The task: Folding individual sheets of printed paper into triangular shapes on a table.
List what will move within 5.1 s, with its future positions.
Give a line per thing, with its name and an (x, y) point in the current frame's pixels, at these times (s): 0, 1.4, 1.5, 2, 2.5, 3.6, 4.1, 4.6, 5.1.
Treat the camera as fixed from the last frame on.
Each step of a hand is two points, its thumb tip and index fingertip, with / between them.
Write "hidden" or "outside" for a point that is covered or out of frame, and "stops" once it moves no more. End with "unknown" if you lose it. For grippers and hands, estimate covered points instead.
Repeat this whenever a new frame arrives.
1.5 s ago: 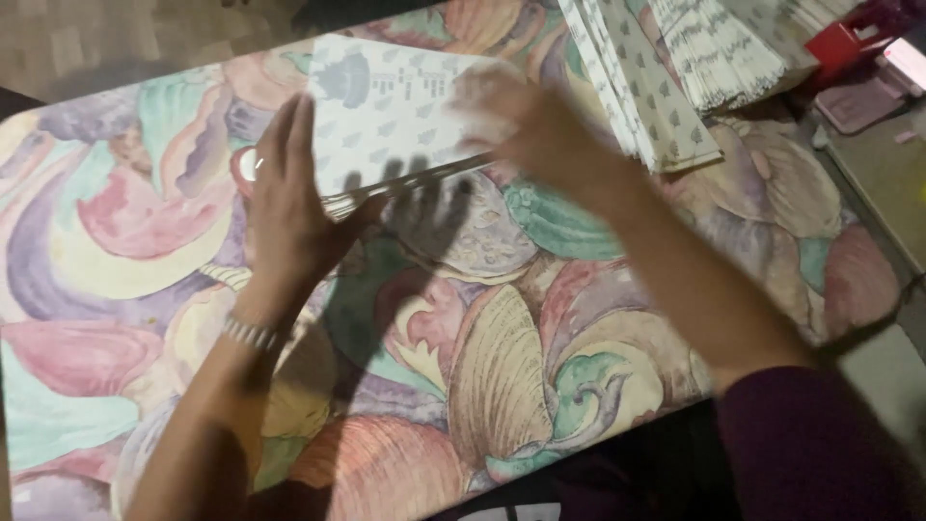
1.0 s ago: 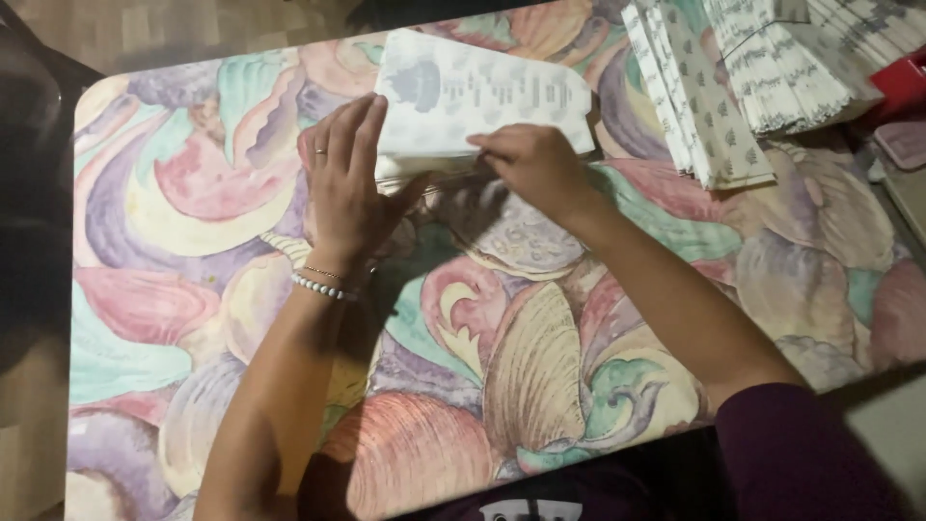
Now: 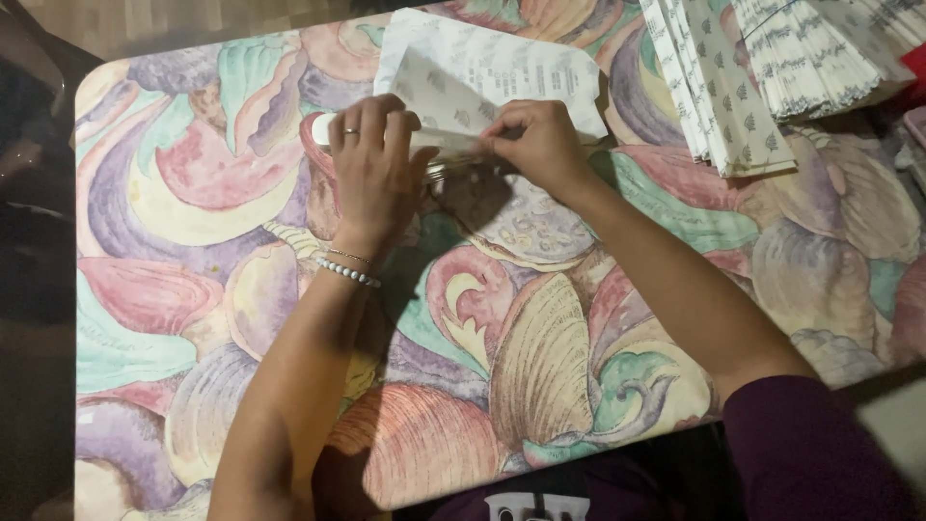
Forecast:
white leaf-printed paper sheet: (470, 109) (488, 273) (491, 259) (480, 220) (463, 205) (491, 209) (482, 184) (479, 188) (465, 193)
left hand: (438, 145)/(414, 129) (421, 252)/(410, 242) (409, 248)/(393, 254) (382, 234)/(372, 213) (357, 210)/(345, 226) (391, 224)/(383, 191) (370, 222)/(374, 203) stops
right hand: (475, 145)/(479, 144) (506, 339)/(483, 304) (509, 359)/(499, 285) (553, 207)/(593, 202) (565, 200)/(578, 174) (566, 203)/(590, 178) (555, 211)/(580, 179) (609, 167)/(637, 113) (506, 149)/(507, 138)

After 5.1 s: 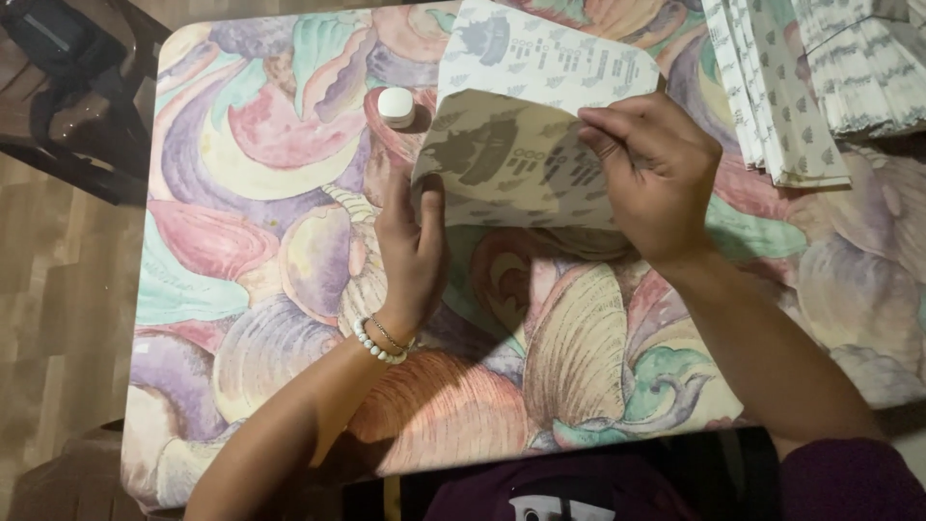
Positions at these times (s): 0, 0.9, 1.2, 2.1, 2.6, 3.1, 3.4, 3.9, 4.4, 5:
white leaf-printed paper sheet: (532, 166) (548, 302) (544, 306) (538, 304) (541, 305) (539, 306) (540, 308) (539, 307) (543, 308) (555, 307)
left hand: (432, 187)/(436, 166) (457, 234)/(450, 200) (460, 228)/(468, 229) (448, 228)/(451, 236) (452, 234)/(446, 241) (457, 243)/(442, 250) (458, 246)/(466, 247) (450, 250)/(456, 245) (466, 260)/(486, 224) (489, 261)/(487, 249)
right hand: (579, 125)/(583, 113) (542, 228)/(537, 223) (537, 227)/(530, 220) (545, 234)/(537, 230) (546, 234)/(533, 228) (556, 238)/(513, 228) (565, 240)/(507, 227) (560, 232)/(486, 221) (561, 235)/(508, 234) (643, 246)/(583, 227)

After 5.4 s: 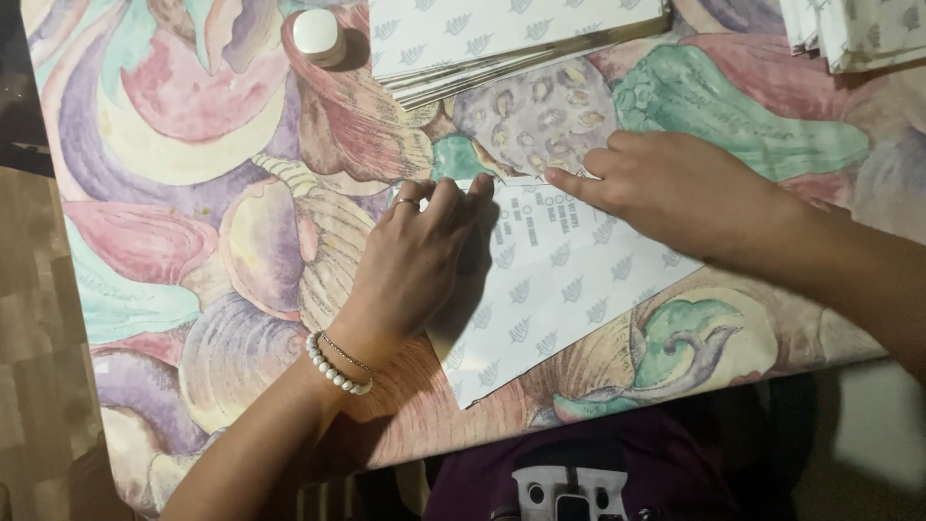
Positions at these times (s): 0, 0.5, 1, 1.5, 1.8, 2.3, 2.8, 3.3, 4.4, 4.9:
white leaf-printed paper sheet: (543, 268) (545, 266) (549, 267) (551, 265) (550, 264) (553, 264) (553, 265) (549, 263) (549, 263) (655, 170)
left hand: (458, 230)/(481, 186) (464, 221)/(497, 178) (480, 224)/(526, 174) (478, 232)/(520, 181) (510, 218)/(540, 164) (520, 220)/(554, 169) (530, 221)/(573, 166) (522, 209)/(538, 169) (538, 208)/(557, 171) (585, 130)/(571, 142)
right hand: (645, 181)/(549, 169) (640, 179)/(554, 167) (672, 183)/(618, 168) (671, 172)/(595, 164) (691, 186)/(617, 161) (662, 183)/(631, 182) (741, 175)/(680, 158) (652, 187)/(569, 164) (696, 185)/(651, 161) (881, 58)/outside

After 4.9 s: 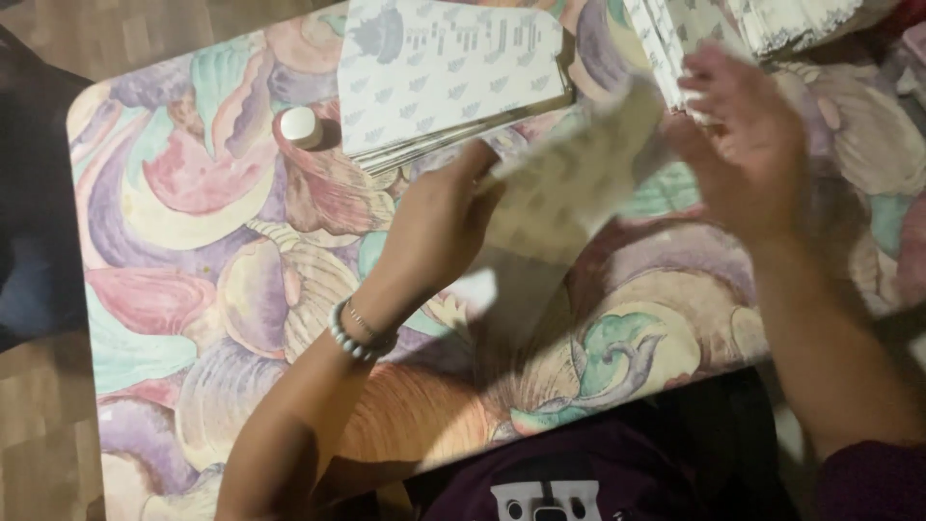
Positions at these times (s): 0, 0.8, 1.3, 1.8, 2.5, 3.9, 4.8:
white leaf-printed paper sheet: (550, 210) (528, 161) (543, 247) (530, 238) (550, 249) stops
left hand: (494, 184)/(484, 194) (395, 224)/(380, 167) (420, 246)/(430, 232) (415, 254)/(425, 245) (460, 328)/(457, 310) (431, 330)/(462, 310) (434, 326)/(460, 303)
right hand: (671, 122)/(688, 60) (585, 186)/(575, 59) (520, 231)/(492, 213) (491, 361)/(476, 324) (518, 355)/(498, 325) (543, 309)/(525, 296) (485, 312)/(473, 256)

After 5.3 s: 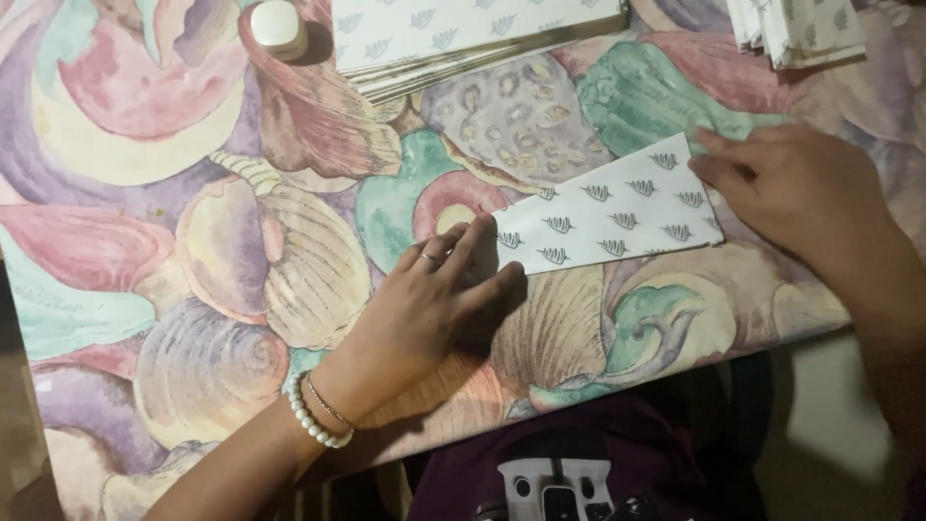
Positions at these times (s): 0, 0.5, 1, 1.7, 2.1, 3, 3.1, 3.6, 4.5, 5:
left hand: (450, 320)/(518, 263) (462, 305)/(501, 292) (447, 298)/(495, 284) (442, 294)/(490, 286) (446, 293)/(481, 284) (452, 306)/(507, 286) (459, 303)/(514, 281) (498, 309)/(530, 278) (474, 290)/(524, 250) (536, 348)/(550, 268)
right hand: (691, 166)/(699, 149) (649, 265)/(618, 253) (672, 257)/(640, 249) (674, 254)/(651, 251) (657, 267)/(635, 247) (695, 164)/(694, 142) (683, 174)/(692, 146) (672, 261)/(634, 254) (632, 195)/(608, 169) (670, 203)/(663, 162)

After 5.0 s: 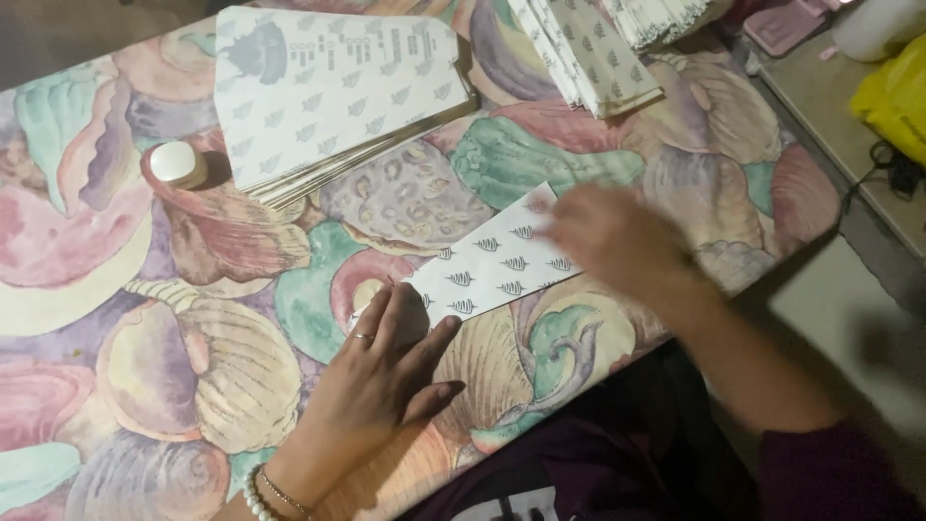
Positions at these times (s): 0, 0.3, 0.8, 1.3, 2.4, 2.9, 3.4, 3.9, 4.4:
white leaf-printed paper sheet: (480, 266) (479, 268) (483, 263) (479, 265) (478, 264) (466, 271) (468, 274) (470, 279) (555, 117)
left hand: (458, 392)/(454, 317) (455, 386)/(452, 320) (458, 383)/(451, 330) (477, 388)/(452, 322) (454, 372)/(448, 323) (431, 386)/(434, 327) (429, 393)/(428, 333) (421, 387)/(405, 305) (306, 382)/(321, 278)
right hand: (543, 238)/(529, 206) (523, 301)/(491, 302) (567, 291)/(537, 286) (568, 301)/(529, 287) (550, 206)/(554, 188) (534, 288)/(527, 283) (511, 227)/(512, 220) (495, 237)/(481, 224) (591, 69)/(581, 58)

